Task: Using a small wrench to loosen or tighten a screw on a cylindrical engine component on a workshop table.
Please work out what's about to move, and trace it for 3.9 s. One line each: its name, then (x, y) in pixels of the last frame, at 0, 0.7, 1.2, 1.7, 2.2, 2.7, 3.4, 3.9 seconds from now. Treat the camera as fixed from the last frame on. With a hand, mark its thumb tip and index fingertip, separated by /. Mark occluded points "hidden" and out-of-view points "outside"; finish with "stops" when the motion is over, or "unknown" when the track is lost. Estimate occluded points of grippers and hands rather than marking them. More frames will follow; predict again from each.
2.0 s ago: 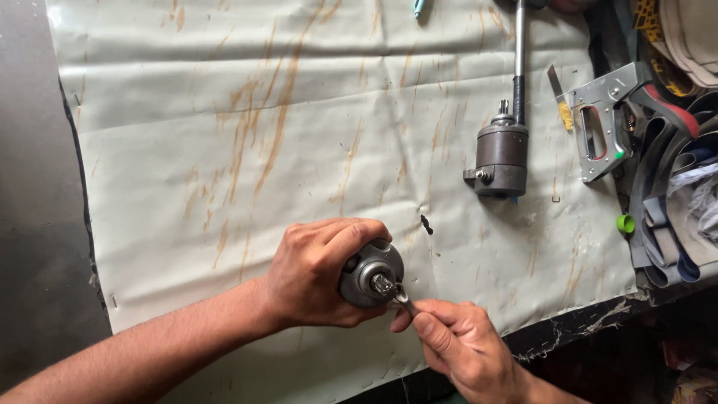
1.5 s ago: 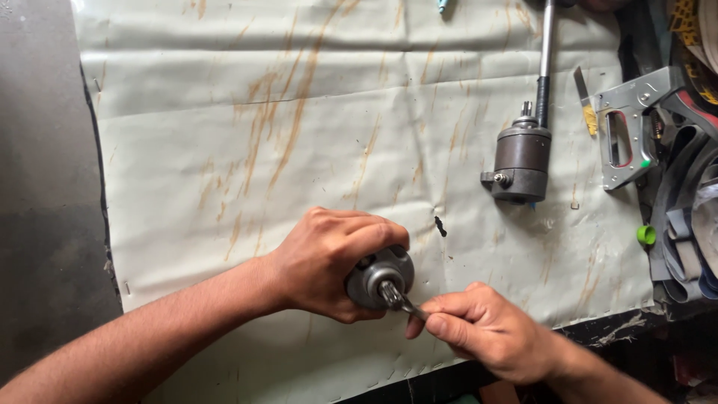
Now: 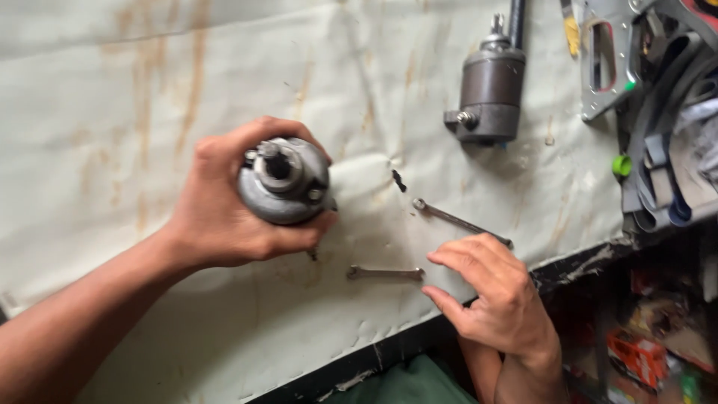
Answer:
grey cylindrical starter motor: (285, 182) (294, 183) (294, 186) (306, 208) (320, 234) stops
silver combination wrench: (385, 273) (387, 281) (408, 284) (456, 295) (373, 306) (364, 309) (380, 318) (357, 324)
left hand: (327, 220)/(320, 156) (331, 217)/(320, 152) (332, 221)/(321, 153) (334, 242)/(329, 171) (331, 259)/(332, 193) stops
right hand: (427, 292)/(433, 258) (405, 288)/(410, 272) (426, 300)/(424, 300) (468, 296)/(470, 279) (378, 334)/(396, 344) (361, 329)/(377, 339) (376, 336)/(390, 333) (339, 330)/(361, 337)

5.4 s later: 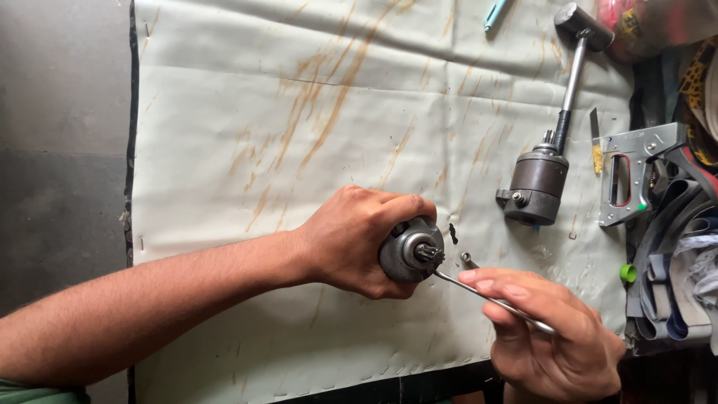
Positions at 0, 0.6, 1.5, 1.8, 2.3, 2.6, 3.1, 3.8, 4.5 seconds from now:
grey cylindrical starter motor: (412, 250) (415, 252) (408, 242) (408, 248) (412, 249) (418, 257) (418, 264) (419, 253) (425, 264)
silver combination wrench: (494, 300) (447, 299) (476, 300) (482, 301) (451, 320) (448, 333) (493, 256) (475, 324) (460, 337)
left hand: (411, 277)/(428, 224) (408, 278)/(430, 220) (412, 276)/(424, 217) (410, 279)/(423, 220) (421, 278)/(425, 223) (423, 278)/(429, 224) (421, 279)/(432, 227) (442, 275)/(431, 217) (434, 282)/(439, 222)
right hand: (490, 294)/(517, 279) (453, 295)/(459, 289) (485, 324)/(489, 312) (471, 329)/(489, 308) (442, 320)/(456, 327) (436, 324)/(450, 334) (491, 271)/(498, 271) (453, 320)/(480, 329) (431, 329)/(458, 333)

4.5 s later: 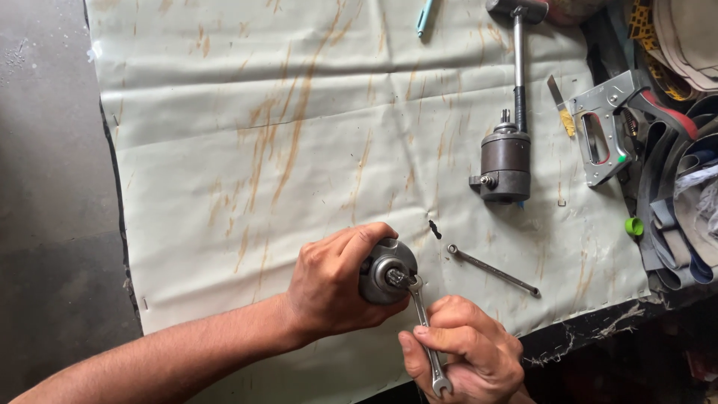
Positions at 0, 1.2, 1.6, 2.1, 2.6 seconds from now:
silver combination wrench: (427, 333) (432, 340) (477, 282) (441, 342) (440, 341)
right hand: (402, 331)/(423, 329) (412, 309)/(417, 295) (475, 283)/(451, 278) (424, 320)/(427, 303) (421, 325)/(428, 301)

